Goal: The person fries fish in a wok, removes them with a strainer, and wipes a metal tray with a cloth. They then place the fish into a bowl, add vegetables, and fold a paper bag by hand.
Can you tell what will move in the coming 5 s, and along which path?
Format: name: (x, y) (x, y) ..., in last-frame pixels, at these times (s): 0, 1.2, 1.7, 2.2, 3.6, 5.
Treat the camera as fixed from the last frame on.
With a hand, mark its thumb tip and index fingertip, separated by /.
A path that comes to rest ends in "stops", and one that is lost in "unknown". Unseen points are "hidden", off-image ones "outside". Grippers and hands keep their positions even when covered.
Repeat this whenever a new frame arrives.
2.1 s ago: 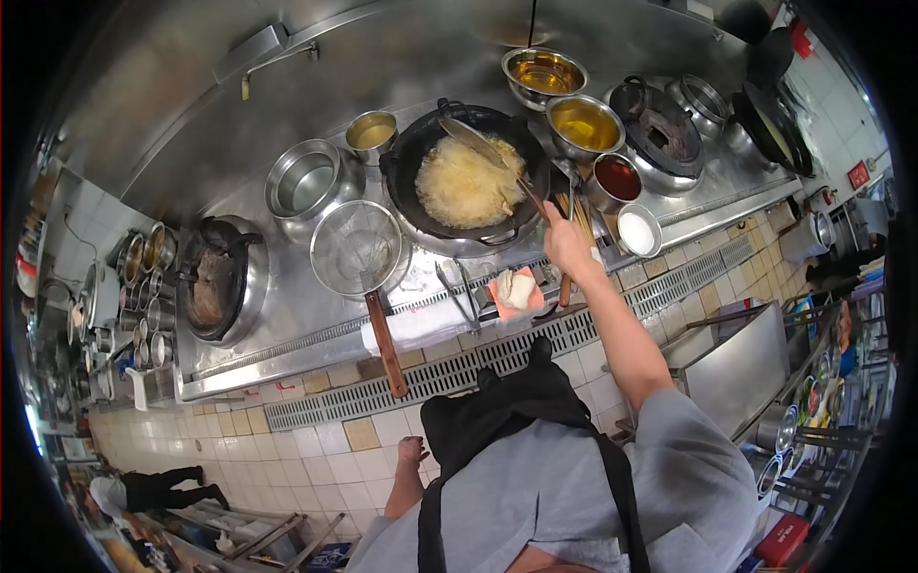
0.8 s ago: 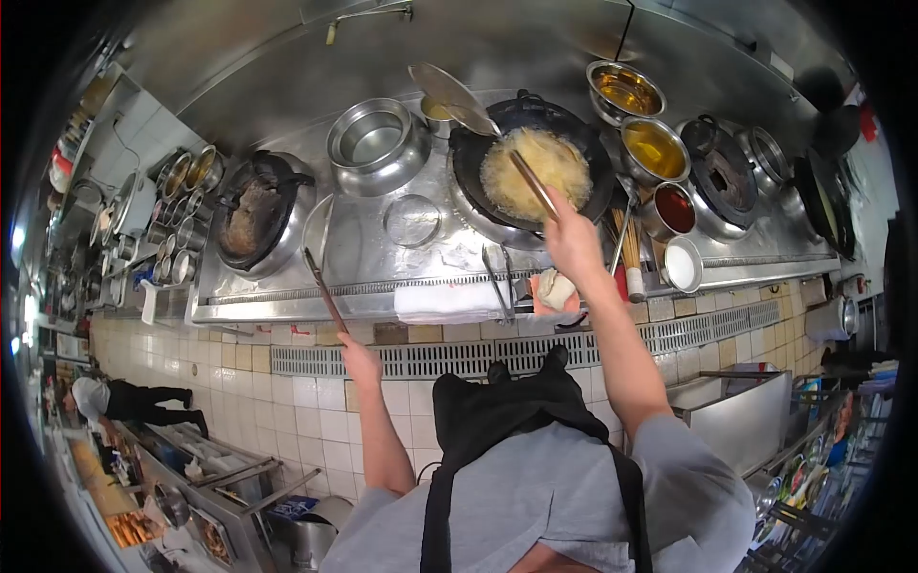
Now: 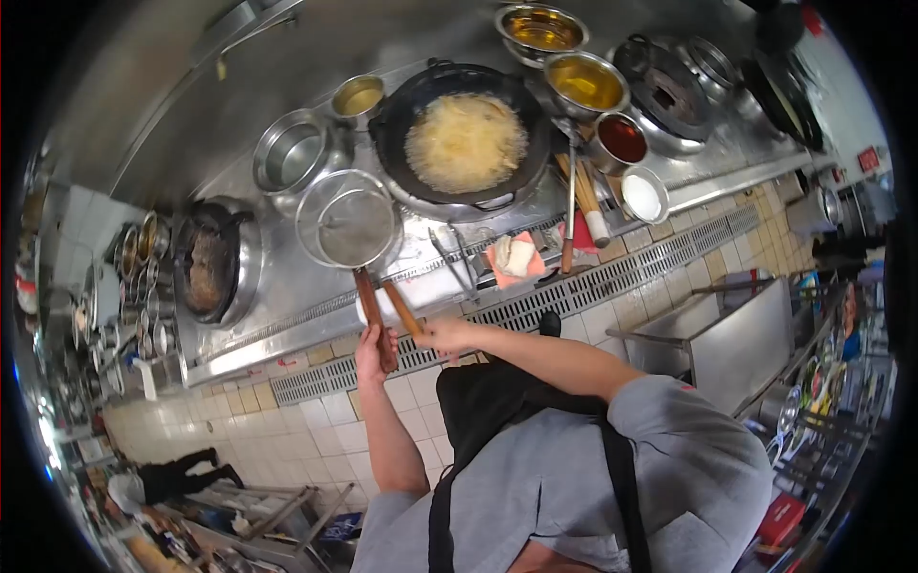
steel pot of raw fish: hidden hidden (648, 436) (628, 440) (735, 374) (735, 373)
clear plastic wrap: hidden hidden hidden (625, 438) (728, 370) (740, 332)
left hand: (377, 327)/(382, 326) (671, 361)/(669, 351) (656, 343)/(651, 330) (649, 346)/(643, 334) (743, 363)/(744, 361) (753, 321)/(746, 321)
right hand: (423, 343)/(425, 338) (651, 447)/(647, 442) (652, 464)/(653, 460) (620, 447)/(620, 446) (744, 391)/(742, 392) (765, 349)/(764, 345)

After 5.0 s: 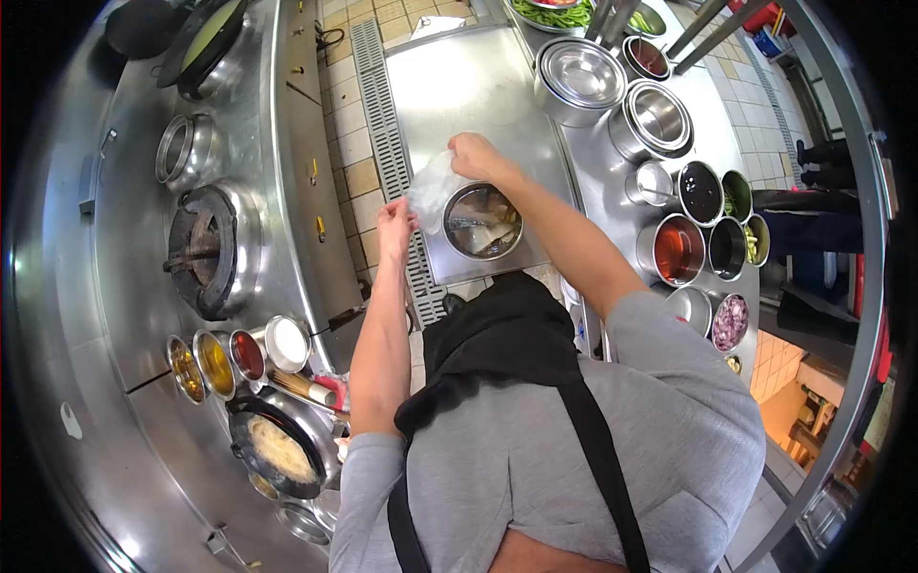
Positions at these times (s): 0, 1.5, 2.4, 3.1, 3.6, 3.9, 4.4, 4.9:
long steel ladle: (298, 398) (298, 398) (298, 398) (298, 398) (298, 398) (298, 398) (288, 408) (313, 447)
clear plastic wrap: (433, 186) (454, 232) stops
left hand: (403, 199)/(406, 205) (428, 237)/(422, 232) (433, 306)/(432, 303) (477, 493)/(479, 495) (539, 481)/(541, 482) (511, 496)/(513, 495) (479, 500)/(480, 498) (498, 495)/(499, 491)
right hand: (454, 155)/(450, 149) (519, 196)/(518, 198) (511, 297)/(512, 298) (436, 414)/(436, 407) (457, 383)/(462, 383) (387, 414)/(393, 414) (308, 450)/(317, 448) (350, 469)/(338, 461)

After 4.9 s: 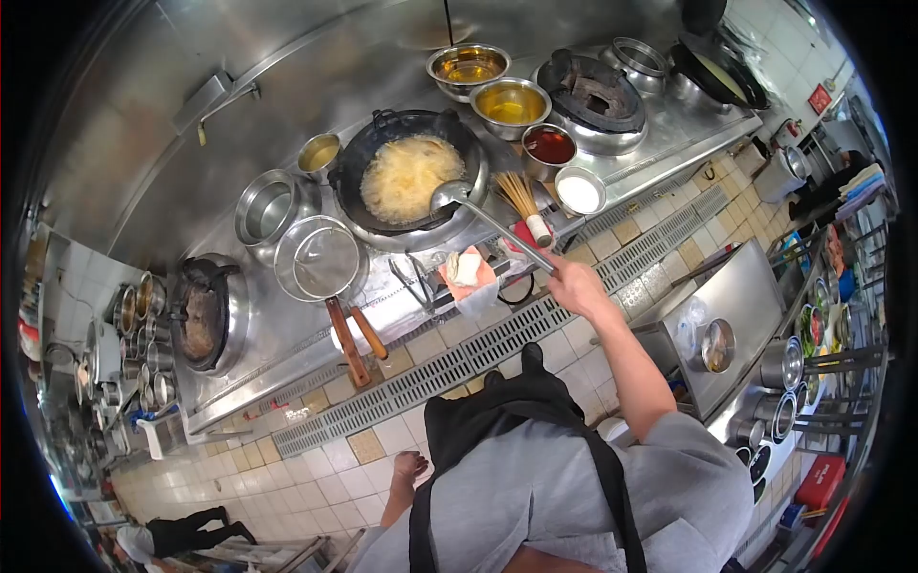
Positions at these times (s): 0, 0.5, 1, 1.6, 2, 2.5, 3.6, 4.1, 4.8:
long steel ladle: (491, 223) (505, 191) (514, 207) (513, 205) (513, 205) (513, 205) hidden hidden hidden
clear plastic wrap: (690, 328) (690, 328) (690, 328) (690, 328) (690, 328) (690, 328) (669, 338) (693, 423) (684, 385)
left hand: (418, 453)/(420, 452) (416, 454)/(416, 456) (421, 431)/(419, 437) (460, 373)/(458, 373) (607, 291)/(603, 288) (684, 234)/(679, 235) (683, 341)/(690, 339) (714, 377)/(712, 374) (731, 306)/(729, 305)
right hand: (550, 279)/(548, 261) (507, 251)/(515, 243) (520, 273)/(533, 262) (601, 422)/(600, 423) (632, 351)/(631, 347) (681, 277)/(680, 274) (681, 349)/(691, 349) (710, 422)/(713, 427) (712, 382)/(711, 389)

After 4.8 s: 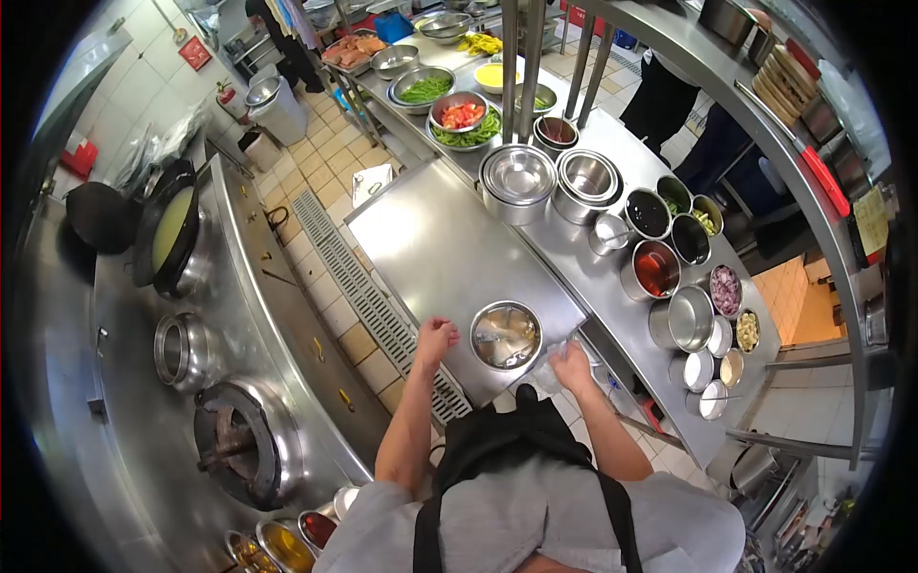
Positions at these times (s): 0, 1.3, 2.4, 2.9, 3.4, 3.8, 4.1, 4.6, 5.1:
steel pot of raw fish: (505, 335) (505, 335) (505, 335) (505, 335) (505, 335) (505, 335) (505, 335) (521, 323) (590, 276)
clear plastic wrap: (551, 367) (548, 395) (637, 482) (617, 536) (633, 517) (645, 453) (602, 413) (587, 389) (607, 356)
stacked bowls of tomatoes and green peppers: (463, 120) (463, 122) (721, 385) (775, 385) (763, 377) stops
left hand: (452, 323)/(450, 320) (442, 140)/(450, 139) (696, 389)/(699, 374) (760, 398)/(761, 385) (739, 426)/(739, 422) (499, 386)/(496, 383) (478, 351)/(473, 348) (501, 341)/(494, 337) (574, 286)/(566, 281)
right hand: (554, 354)/(560, 345) (554, 368)/(555, 371) (659, 484)/(660, 482) (643, 535)/(642, 533) (657, 509)/(653, 509) (661, 445)/(661, 443) (615, 404)/(620, 400) (600, 374)/(603, 367) (627, 336)/(625, 337)

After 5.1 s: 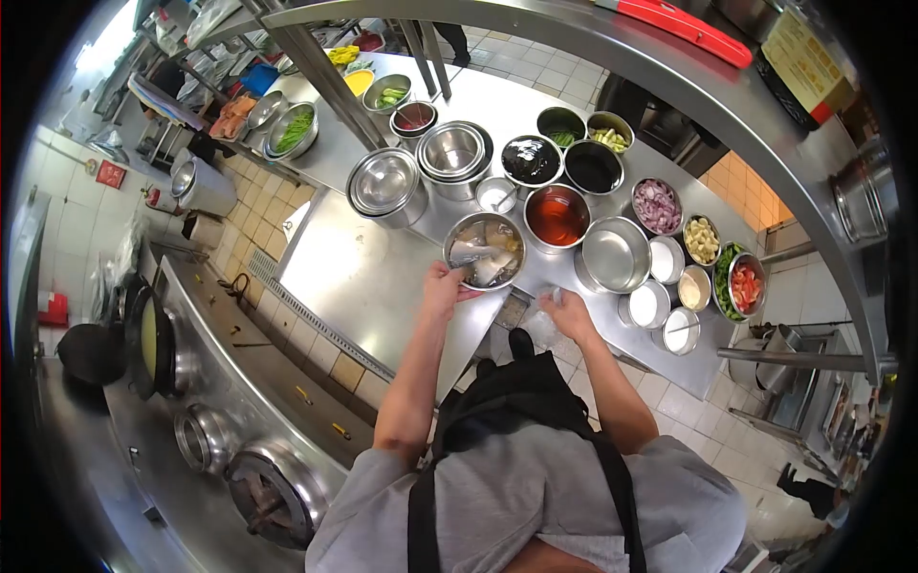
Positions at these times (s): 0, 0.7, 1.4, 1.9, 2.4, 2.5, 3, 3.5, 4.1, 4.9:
steel pot of raw fish: (483, 252) (495, 236) stops
clear plastic wrap: (542, 321) (504, 316) (473, 305) (460, 300) (495, 358) (486, 366) (488, 360) (513, 343) (563, 382) (580, 360)
rectangular stainless steel table cart: (384, 284) (384, 284) (384, 284) (384, 284) (384, 295) (385, 300) (385, 340) (407, 361) (434, 385) (466, 395)
left hand: (461, 273)/(452, 270) (472, 252)/(462, 251) (375, 200)/(349, 197) (329, 265)/(317, 267) (345, 341)/(354, 348) (346, 349)/(355, 356) (371, 397)/(384, 396) (418, 409)/(428, 403) (475, 422)/(476, 412) (494, 467)/(487, 462)
right hand: (543, 300)/(546, 300) (496, 302)/(500, 298) (453, 293)/(456, 286) (441, 289)/(438, 280) (477, 357)/(489, 349) (472, 361)/(480, 357) (482, 347)/(491, 342) (505, 322)/(507, 314) (547, 368)/(544, 372) (568, 349)/(565, 349)

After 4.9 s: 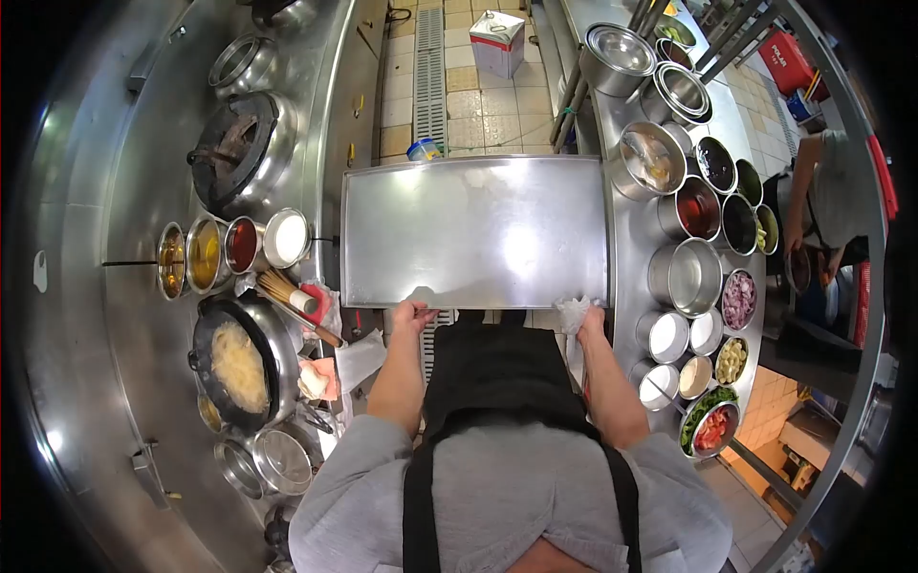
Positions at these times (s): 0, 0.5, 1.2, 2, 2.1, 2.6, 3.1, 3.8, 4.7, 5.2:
clear plastic wrap: (574, 315) (573, 303) (564, 306) (617, 335) (620, 336) (623, 383) (667, 418) stops
left hand: (421, 304)/(420, 295) (419, 295)/(421, 286) (416, 298)/(415, 293) (511, 292)/(508, 290) (540, 295)/(537, 291) (494, 308)/(493, 305) (460, 326)/(462, 326) (496, 379)/(525, 383) (507, 429)/(526, 435) unknown
right hand: (579, 296)/(576, 295) (578, 283)/(575, 283) (575, 288)/(576, 289) (641, 326)/(631, 311) (645, 336)/(638, 318) (647, 394)/(639, 371) (651, 440)/(636, 426) (475, 403)/(486, 374) unknown

